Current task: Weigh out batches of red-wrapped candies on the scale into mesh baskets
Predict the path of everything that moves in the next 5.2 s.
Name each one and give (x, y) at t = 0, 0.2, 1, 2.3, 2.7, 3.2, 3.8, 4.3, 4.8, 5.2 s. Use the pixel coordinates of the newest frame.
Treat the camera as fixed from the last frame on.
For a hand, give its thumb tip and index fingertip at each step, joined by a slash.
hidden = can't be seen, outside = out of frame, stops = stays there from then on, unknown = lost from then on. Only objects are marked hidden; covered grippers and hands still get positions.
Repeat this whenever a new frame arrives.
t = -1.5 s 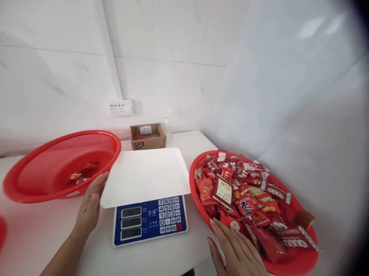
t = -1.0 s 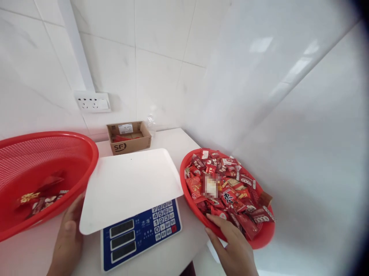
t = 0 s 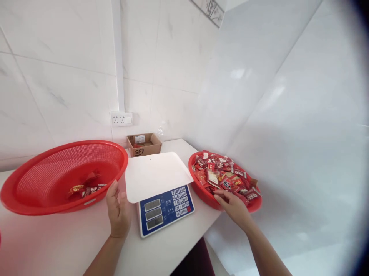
small red candy with yellow lettering: hidden hidden hidden hidden hidden hidden (216, 164) (158, 170) stops
cream packet with dark red border: (213, 177) (213, 177) (213, 177) (213, 177) (213, 177) (213, 177) (213, 177) (213, 177) (198, 167) (185, 157)
red packet with black character: (227, 184) (227, 184) (227, 184) (223, 169) (224, 167) (216, 178) (216, 179) (216, 179) (201, 172) (188, 167)
left hand: (125, 193)/(118, 181) (132, 181)/(124, 169) (138, 158)/(137, 153) unknown
right hand: (216, 194)/(213, 192) (216, 195)/(213, 192) (217, 167)/(216, 162) (220, 160)/(219, 162) (221, 160)/(219, 156) (215, 170)/(214, 166) (219, 167)/(220, 167) (199, 162)/(198, 153) (218, 171)/(217, 165) (187, 158)/(189, 152)

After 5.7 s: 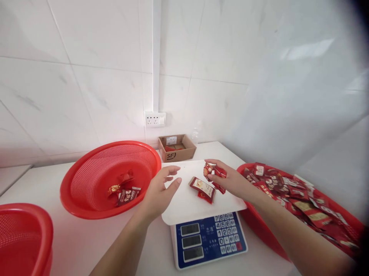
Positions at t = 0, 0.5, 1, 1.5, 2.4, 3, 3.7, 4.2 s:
cream packet with dark red border: (202, 186) (201, 187) (200, 193) (201, 193) (210, 191) stops
red packet with black character: (218, 176) (215, 184) (212, 182) (208, 186) (195, 194) stops
small red and gold candy: (209, 168) (185, 181) (183, 179) (186, 181) stops
small red candy with yellow lettering: hidden hidden hidden hidden hidden hidden (277, 190) (274, 182)
left hand: (180, 178)/(180, 170) (186, 188)/(188, 175) (189, 203)/(190, 181) (197, 215)/(199, 190) (195, 202)/(192, 183) (196, 197)/(195, 182) (190, 191)/(190, 178) (190, 190)/(190, 178)
right hand: (208, 174)/(205, 162) (206, 185)/(201, 174) (207, 188)/(198, 177) (208, 194)/(198, 182) (212, 195)/(203, 180) (285, 216)/(282, 196) (279, 195)/(272, 187) (275, 184)/(269, 184)

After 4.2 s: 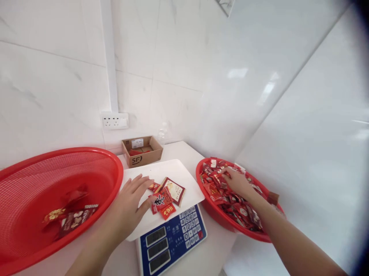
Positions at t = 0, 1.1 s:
small red candy with yellow lettering: (222, 172) (171, 196)
right hand: (223, 174)/(220, 175) (188, 185)/(185, 173)

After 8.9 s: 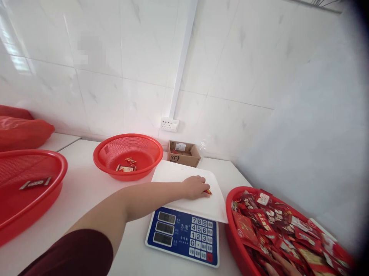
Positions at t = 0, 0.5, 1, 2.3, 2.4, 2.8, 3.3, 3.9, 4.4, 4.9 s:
small orange-red candy: (208, 192) (168, 161) (143, 166) stops
red snack packet with nut picture: hidden hidden hidden hidden hidden hidden hidden hidden (293, 243) (224, 190)
left hand: (211, 198)/(209, 190) (170, 165)/(170, 160) (170, 177)/(169, 169) (168, 178)/(171, 172) (168, 179)/(171, 172) (168, 180)/(171, 173) (170, 181)/(172, 174) (170, 180)/(172, 175) (169, 182)/(172, 176) (170, 186)/(176, 177)

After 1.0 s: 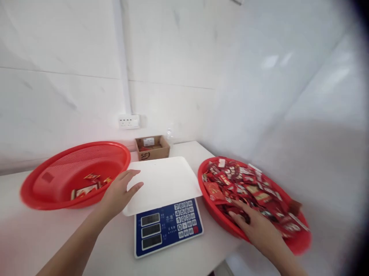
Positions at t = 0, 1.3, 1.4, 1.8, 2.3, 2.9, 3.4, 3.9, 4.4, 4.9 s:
red snack packet with nut picture: hidden hidden hidden hidden hidden hidden (243, 189) (192, 173) (146, 192) (154, 191)
left hand: (140, 182)/(139, 173) (139, 184)/(141, 175) (138, 185)/(141, 176) (139, 186)/(142, 176) (142, 186)/(143, 177) (141, 185)/(143, 177) (141, 187)/(144, 178) (142, 191)/(148, 179) (143, 196)/(148, 180) (153, 211)/(160, 192)
right hand: (233, 211)/(233, 202) (237, 170)/(237, 166) (230, 171)/(235, 166) (237, 180)/(232, 174) (251, 191)/(250, 194) (249, 166)/(249, 166) (245, 197)/(235, 177) (193, 172)/(197, 163) (150, 182)/(151, 188) (169, 195)/(159, 187)

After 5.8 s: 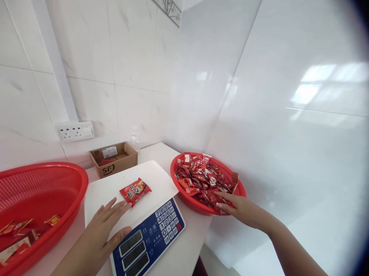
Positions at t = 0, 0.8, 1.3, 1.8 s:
right hand: (220, 202)/(213, 192) (219, 179)/(214, 172) (213, 174)/(211, 170) (211, 178)/(211, 169)

